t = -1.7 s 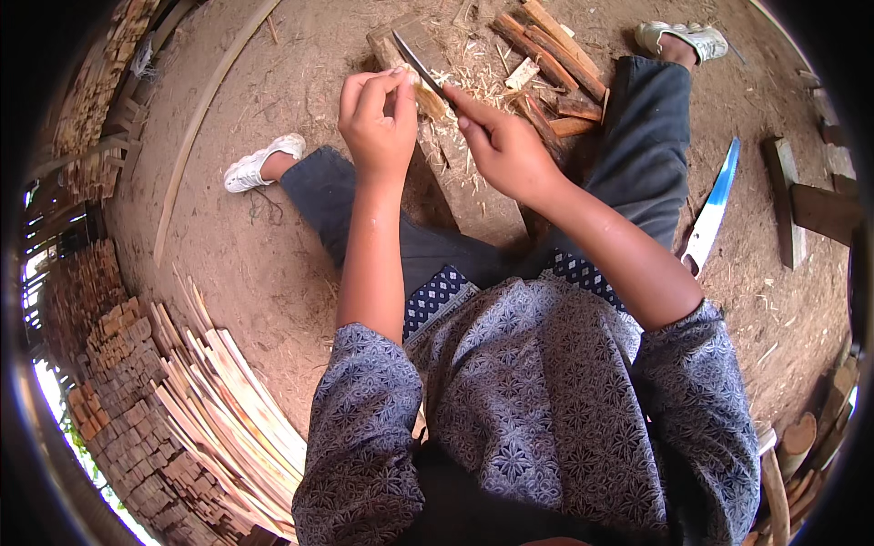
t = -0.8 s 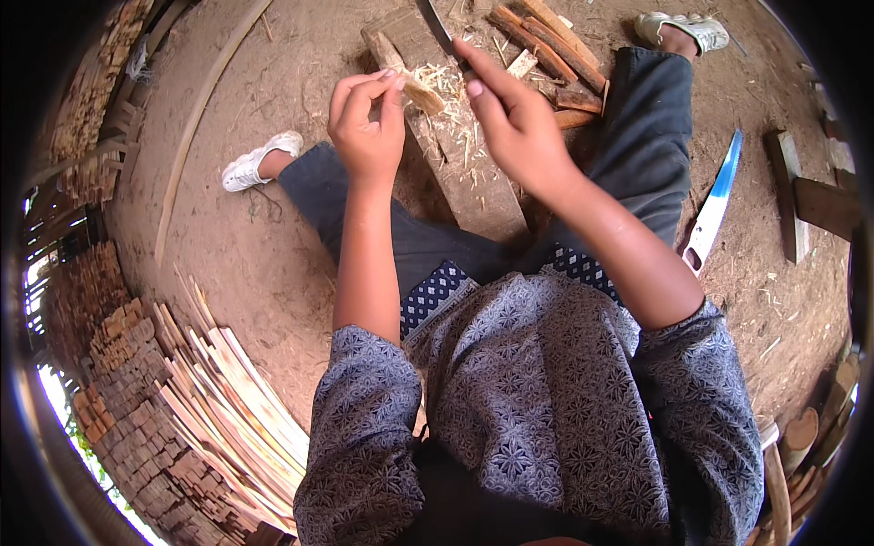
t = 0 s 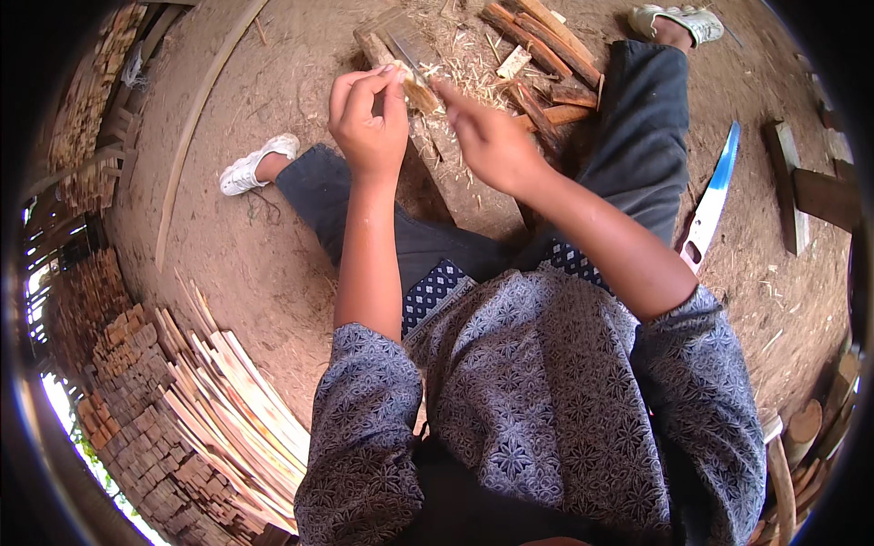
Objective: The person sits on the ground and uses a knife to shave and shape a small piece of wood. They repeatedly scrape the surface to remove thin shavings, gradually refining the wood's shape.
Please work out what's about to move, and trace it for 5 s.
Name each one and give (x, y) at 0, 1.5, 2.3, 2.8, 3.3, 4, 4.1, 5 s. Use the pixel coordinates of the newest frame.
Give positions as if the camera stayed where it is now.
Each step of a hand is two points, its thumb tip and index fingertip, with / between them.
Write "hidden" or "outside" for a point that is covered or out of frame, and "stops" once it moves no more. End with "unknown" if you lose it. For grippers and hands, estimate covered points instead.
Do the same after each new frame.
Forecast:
small dark-bladed knife: (422, 75) (416, 46) (423, 90) (424, 91) (430, 94) (447, 102) stops
left hand: (395, 77)/(389, 75) (400, 76)/(394, 74) (373, 81)/(367, 77) (374, 85)/(369, 82) (387, 75)/(380, 75) (402, 81)/(394, 79) (398, 79)/(392, 77) (384, 79)/(378, 77)
right hand: (456, 106)/(441, 70) (454, 90)/(434, 56) (447, 111)/(438, 97) (444, 115)/(434, 94) (452, 107)/(445, 91) (469, 117)/(460, 97) (466, 122)/(457, 99) (469, 122)/(455, 113)

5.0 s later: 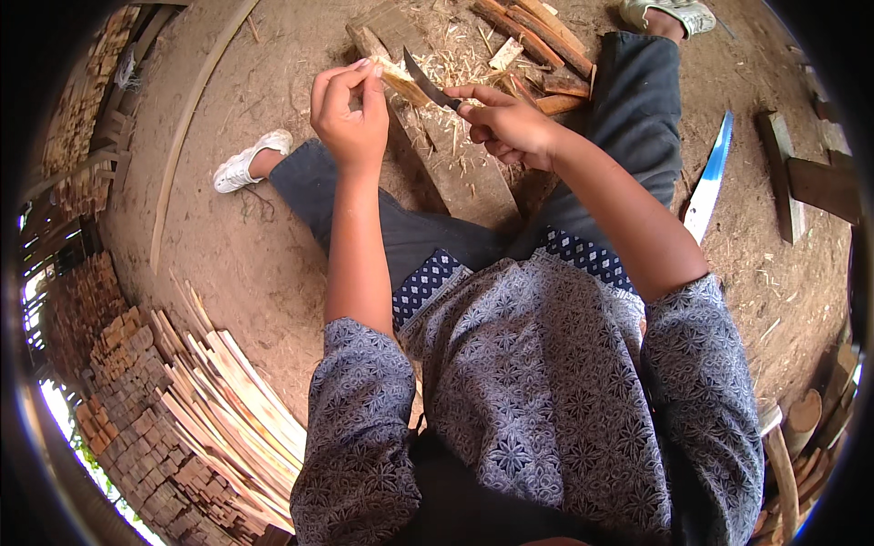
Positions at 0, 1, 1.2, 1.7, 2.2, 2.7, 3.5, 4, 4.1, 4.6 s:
small dark-bladed knife: (436, 93) (421, 74) (442, 96) (408, 55) (423, 69) (412, 84) (420, 47) (442, 29) (426, 88) (408, 64)
left hand: (376, 70)/(371, 68) (382, 69)/(375, 67) (387, 74)/(380, 71) (374, 73)/(368, 71) (362, 74)/(355, 74) (359, 75)/(351, 77) (378, 75)/(370, 72) (380, 77)/(374, 75) (375, 72)/(371, 69) (367, 85)/(361, 81)
right hand: (462, 112)/(448, 104) (437, 104)/(433, 78) (455, 114)/(450, 96) (438, 100)/(430, 76) (437, 94)/(433, 75) (434, 105)/(426, 86) (430, 100)/(432, 77) (434, 64)/(434, 46) (444, 118)/(446, 102) (453, 94)/(436, 72)

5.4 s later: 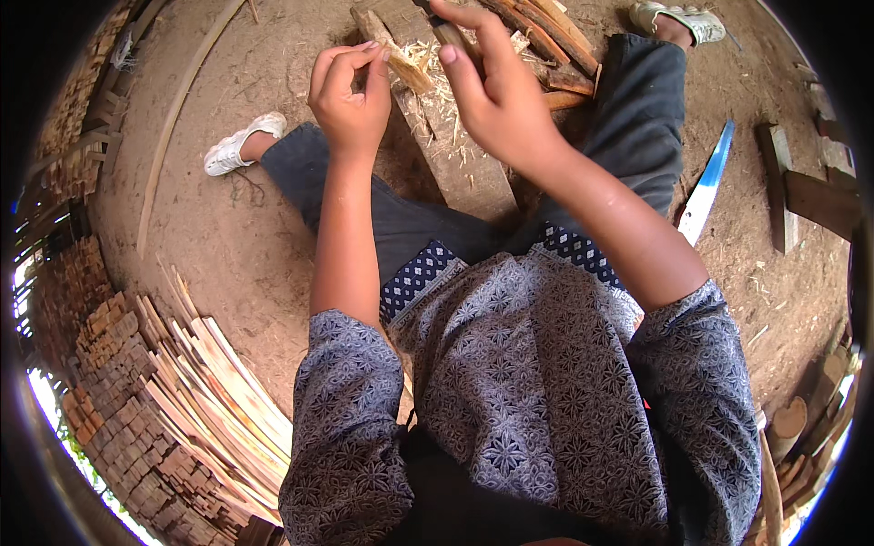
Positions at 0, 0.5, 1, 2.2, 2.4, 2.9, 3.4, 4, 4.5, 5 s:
small dark-bladed knife: (426, 8) (444, 80) (445, 85) (432, 73) (436, 77) (445, 84) (448, 93) (426, 76) (433, 80) (427, 46)
small pale piece of wood: (407, 68) (408, 65) (414, 65) (396, 72) (404, 65) (399, 65) (388, 72) (404, 68) stops
left hand: (381, 53)/(375, 50) (381, 50)/(376, 48) (394, 48)/(386, 47) (368, 56)/(361, 56) (375, 55)/(367, 56) (363, 56)/(356, 54) (355, 63)/(346, 62) (381, 53)/(372, 53) stops
right hand: (445, 69)/(443, 44) (460, 91)/(456, 84) (456, 108)/(454, 89) (451, 85)/(444, 71) (455, 95)/(448, 71) (451, 93)/(448, 80) (467, 111)/(469, 105) (452, 100)/(438, 71) (453, 100)/(437, 72) (453, 97)/(435, 64)

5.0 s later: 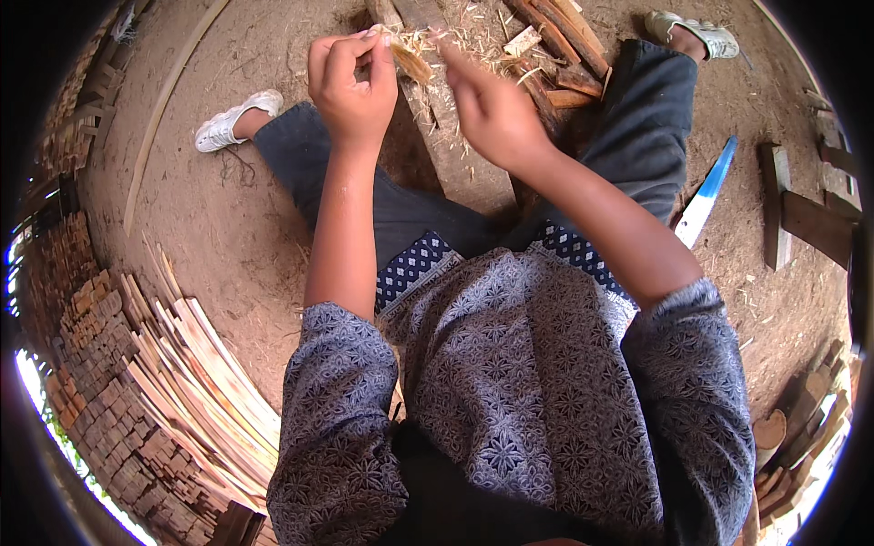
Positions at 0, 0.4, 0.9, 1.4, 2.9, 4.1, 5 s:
small dark-bladed knife: (434, 35) (444, 77) (455, 95) (436, 79) (414, 22) (424, 30) (436, 86)
small pale piece of wood: (407, 59) (407, 58) (407, 59) (402, 60) (386, 66) stops
left hand: (382, 42)/(374, 43) (385, 41)/(377, 41) (382, 45)/(373, 45) (380, 44)/(370, 43) (352, 60)/(345, 41) (360, 49)/(353, 30) (352, 45)/(345, 30)
right hand: (458, 90)/(441, 55) (463, 90)/(451, 72) (474, 115)/(461, 91) (449, 96)/(451, 83) (425, 39)/(411, 16) (444, 50)/(445, 45) (460, 106)/(452, 91)

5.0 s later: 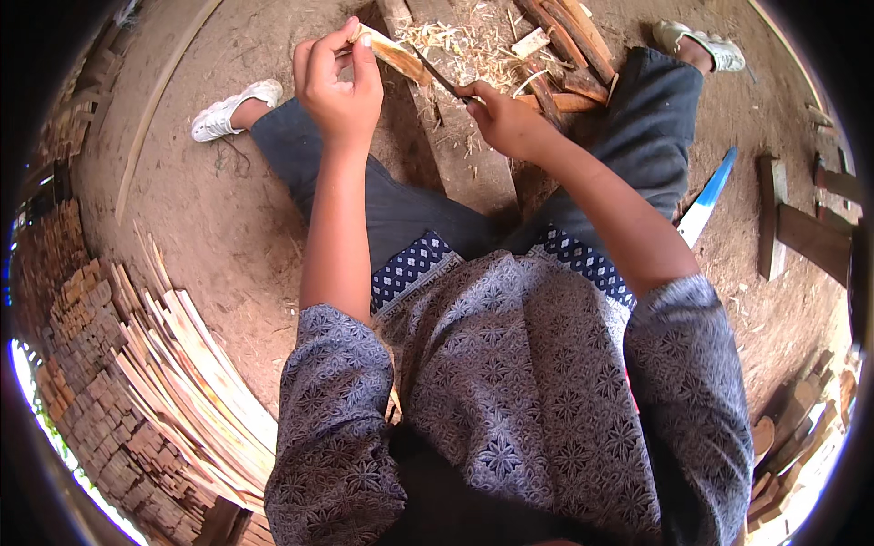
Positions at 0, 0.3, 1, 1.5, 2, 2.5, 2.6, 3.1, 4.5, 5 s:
small dark-bladed knife: (445, 83) (456, 18) (454, 15) (452, 14) (480, 56) (472, 69) (453, 69) (452, 72) (466, 79) (470, 80)
small pale piece of wood: (395, 56) (398, 59) (409, 55) (406, 60) (413, 52) (423, 48) (422, 48) (416, 50) (426, 52) (435, 51)
left hand: (365, 35)/(359, 19) (363, 46)/(356, 29) (383, 39)/(379, 21) (382, 43)/(377, 24) (386, 45)/(383, 25) (387, 41)/(382, 20) (389, 42)/(384, 21) (387, 40)/(381, 23) (396, 45)/(393, 28) (400, 47)/(399, 28)
right hand: (469, 105)/(461, 89) (453, 37)/(449, 17) (461, 74)/(460, 61) (447, 49)/(448, 31) (493, 85)/(487, 72) (476, 88)/(472, 74) (469, 96)/(465, 85) (473, 93)/(468, 81) (480, 89)/(479, 75) (475, 93)/(475, 72)

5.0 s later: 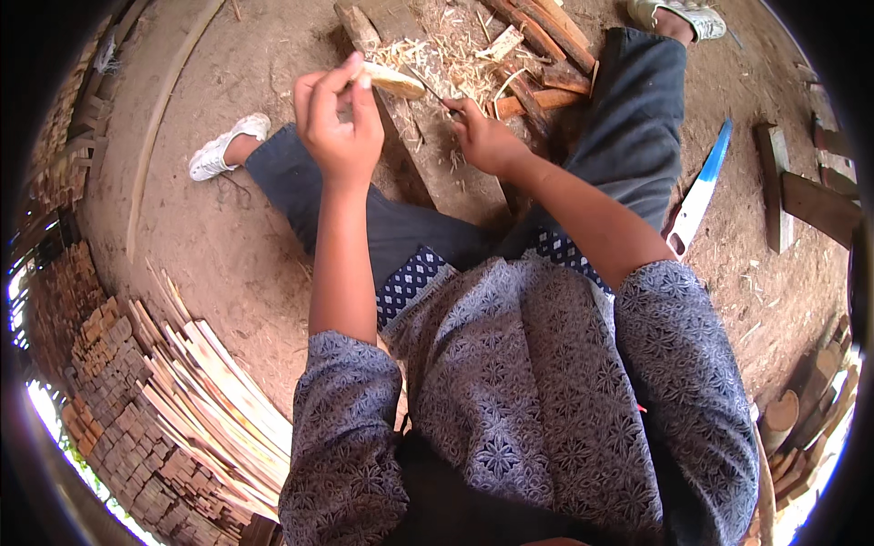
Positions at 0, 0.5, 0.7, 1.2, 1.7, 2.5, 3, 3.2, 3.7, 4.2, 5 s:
small dark-bladed knife: (438, 97) (435, 99) (442, 91) (429, 101) (423, 93) (439, 92) (428, 110) (408, 58) (401, 83) (442, 100) (429, 115)
small pale piece of wood: (392, 81) (384, 87) (377, 94) (376, 96) (383, 87) (374, 113) (373, 110) (377, 113) (374, 111) (371, 119) (372, 124)
left hand: (358, 83)/(352, 65) (346, 83)/(340, 63) (339, 88)/(334, 70) (342, 99)/(335, 83) (355, 79)/(349, 61) (336, 124)/(333, 107) (340, 120)/(337, 100) (341, 117)/(338, 99) (336, 119)/(336, 97) (330, 137)/(328, 120) (346, 142)/(349, 123)
right hand: (445, 109)/(442, 87) (450, 119)/(449, 104) (459, 111)/(455, 98) (446, 115)/(445, 105) (441, 113)/(438, 100) (461, 114)/(458, 98) (444, 127)/(441, 111) (431, 110)/(425, 88) (419, 113)/(411, 91) (458, 123)/(457, 110) (450, 133)/(449, 120)

